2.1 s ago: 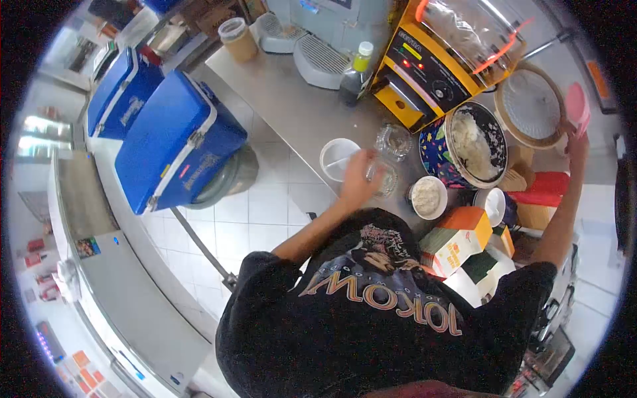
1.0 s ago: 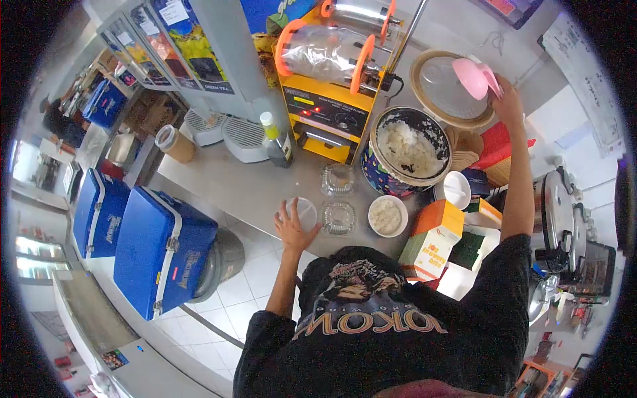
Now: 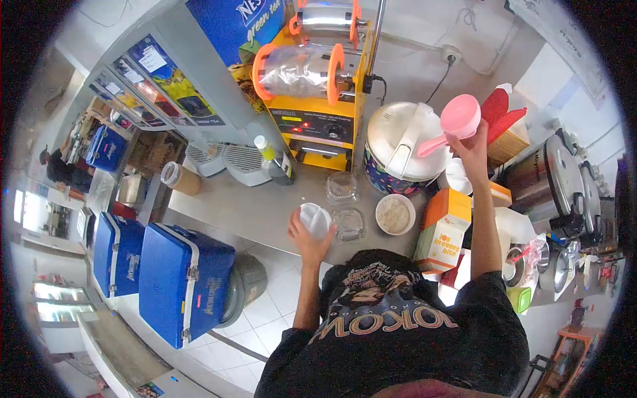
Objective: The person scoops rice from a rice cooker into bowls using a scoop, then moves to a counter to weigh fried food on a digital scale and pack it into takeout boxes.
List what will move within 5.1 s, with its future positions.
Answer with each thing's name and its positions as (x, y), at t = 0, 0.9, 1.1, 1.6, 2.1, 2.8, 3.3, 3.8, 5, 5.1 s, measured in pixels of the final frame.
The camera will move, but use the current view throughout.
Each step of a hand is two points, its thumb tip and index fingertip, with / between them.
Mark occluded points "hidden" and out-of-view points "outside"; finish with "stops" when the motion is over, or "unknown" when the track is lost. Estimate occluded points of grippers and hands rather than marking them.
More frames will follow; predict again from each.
pink rice scoop: (458, 119) (431, 133) (431, 133) (431, 133) (431, 133) (431, 133) (431, 133) hidden hidden hidden
white round divided tray: (314, 220) (408, 212) (410, 215) (409, 215) (476, 324) (523, 367) (565, 334) (580, 295) (582, 283) (582, 283)
left hand: (334, 227)/(299, 209) (414, 230)/(416, 203) (417, 233)/(418, 210) (407, 233)/(412, 208) (464, 334)/(484, 310) (533, 349)/(528, 348) (569, 320)/(565, 321) (579, 285)/(573, 284) (583, 273)/(578, 275) (582, 273)/(578, 275)
right hand: (453, 136)/(468, 119) (438, 192)/(447, 170) (443, 256)/(447, 233) (448, 299)/(448, 285) (474, 347)/(482, 328) (519, 375)/(523, 369) (569, 334)/(565, 332) (585, 291)/(582, 290) (592, 283)/(592, 285) (593, 283)/(592, 285)

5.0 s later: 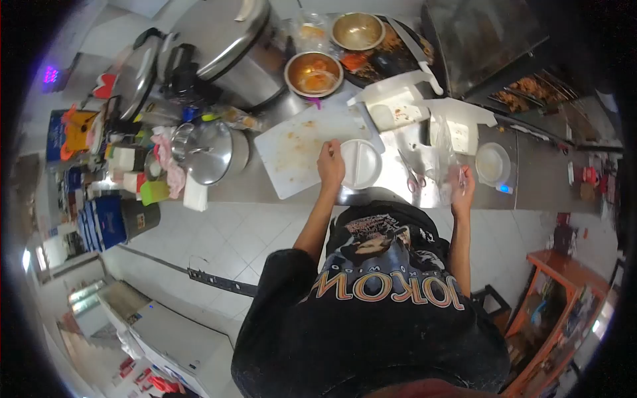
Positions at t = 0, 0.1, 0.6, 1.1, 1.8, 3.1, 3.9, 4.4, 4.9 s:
white round divided tray: (358, 164) (372, 166) (399, 170) (412, 178) (409, 178) (524, 164) (535, 165) (540, 165) (540, 164)
clear plastic bag: (444, 154) (457, 155) (464, 153) (441, 69) hidden hidden hidden hidden hidden
digital scale with blue display: (501, 185) (501, 185) (501, 185) (501, 185) (502, 185) (538, 181) (537, 179) stops
left hand: (336, 141)/(335, 145) (356, 141)/(352, 146) (397, 144)/(388, 148) (406, 162)/(396, 164) (411, 158)/(400, 160) (545, 155)/(530, 154) (545, 186)/(544, 176) (550, 187)/(555, 177) (535, 198)/(534, 190)
right hand: (452, 170)/(456, 176) (461, 172)/(463, 176) (478, 167)/(482, 166) (454, 80)/(438, 79) (514, 194)/(517, 190) (558, 201)/(562, 195) (543, 183)/(543, 183) stops

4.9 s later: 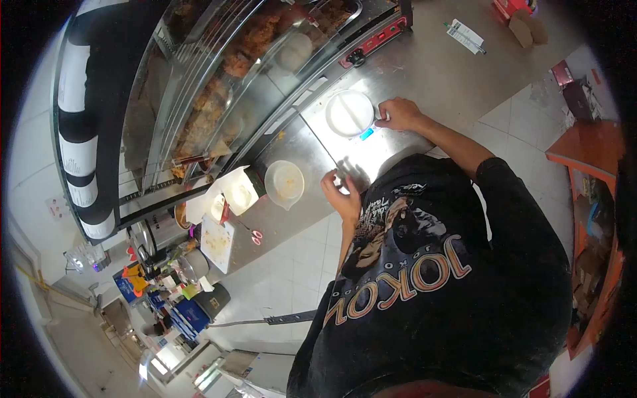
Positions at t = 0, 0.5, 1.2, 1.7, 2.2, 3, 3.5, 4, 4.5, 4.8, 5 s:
steel pan of shredded meat: (339, 13) (339, 13) hidden hidden hidden (384, 14) (426, 75) (432, 116) (429, 112) stops
dark serving spoon: hidden hidden hidden hidden hidden (409, 7) (440, 82) (446, 116) (439, 110) (444, 114) (445, 113)
left hand: (348, 176)/(336, 171) (355, 190)/(346, 188) (352, 198)/(345, 196) (357, 195)/(349, 192) (353, 195)/(345, 193) (408, 117)/(404, 113) (398, 127)/(397, 120) (407, 136)/(408, 143) stops
right hand: (379, 126)/(388, 120) (386, 21)/(385, 23) outside outside outside (410, 13)/(418, 18) (463, 90)/(460, 76) (459, 119)/(459, 109) (455, 106)/(456, 94) (458, 113)/(461, 111) (466, 119)/(467, 118)

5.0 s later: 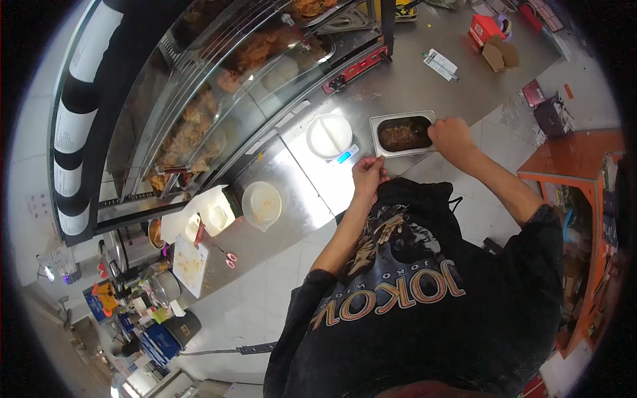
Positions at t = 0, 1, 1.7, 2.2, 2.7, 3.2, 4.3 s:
dark serving spoon: (420, 133) (408, 137) (414, 136) (410, 135) (407, 141) (410, 137) (407, 133)
right hand: (440, 138)/(441, 138) (430, 135)/(428, 135) (433, 144)/(433, 143) (424, 133)/(431, 129) (421, 144)/(422, 144) (430, 137)/(432, 137) (423, 133)/(422, 132)

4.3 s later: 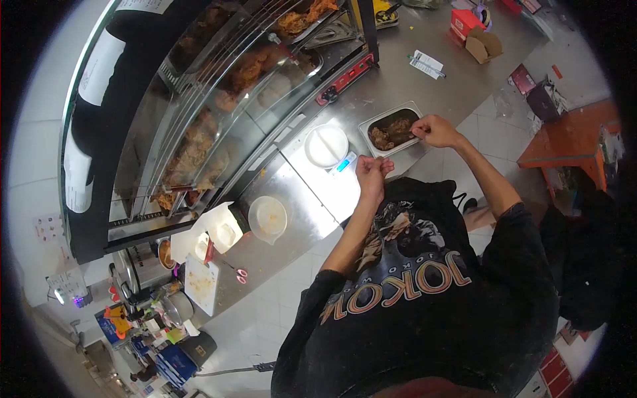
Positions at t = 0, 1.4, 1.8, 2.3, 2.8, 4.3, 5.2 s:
dark serving spoon: (400, 134) (403, 114) (350, 128) (328, 131) (336, 121) (397, 140) (337, 132)
right hand: (416, 132)/(415, 131) (423, 113)/(421, 113) (367, 120)/(369, 119) (349, 137)/(351, 135) (363, 120)/(358, 117) (415, 140)/(415, 137) (365, 133)/(356, 127)

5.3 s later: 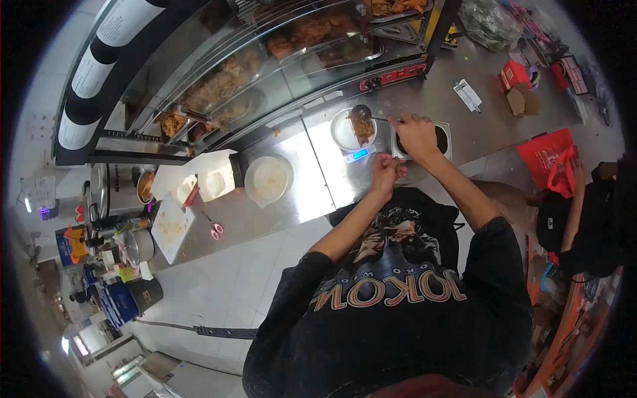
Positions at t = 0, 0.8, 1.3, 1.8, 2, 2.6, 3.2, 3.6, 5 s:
steel pan of shredded meat: (423, 140) (422, 140) (422, 141) (417, 140) (420, 140) (421, 144) (443, 116) (463, 143) (432, 146)
dark serving spoon: (374, 116) (372, 114) (379, 118) (411, 117) (433, 146) (437, 158) (454, 137) (469, 167) (451, 172)
steel pan lid: (395, 31) (395, 31) (395, 31) (395, 31) (395, 31) (395, 31) (395, 31) (411, 41) (428, 144)
left hand: (397, 159)/(391, 156) (397, 157)/(392, 155) (396, 156)/(391, 155) (393, 156)/(388, 153) (392, 150)/(388, 149) (400, 150)/(399, 150) (418, 107)/(418, 108) (407, 56)/(406, 51) (416, 140)/(406, 137)
right hand: (400, 127)/(392, 117) (400, 124)/(390, 115) (404, 129)/(397, 123) (437, 126)/(438, 125) (455, 147)/(459, 140) (453, 150)/(452, 155) (468, 141)/(467, 139) (478, 173)/(478, 169) (451, 159)/(446, 163)

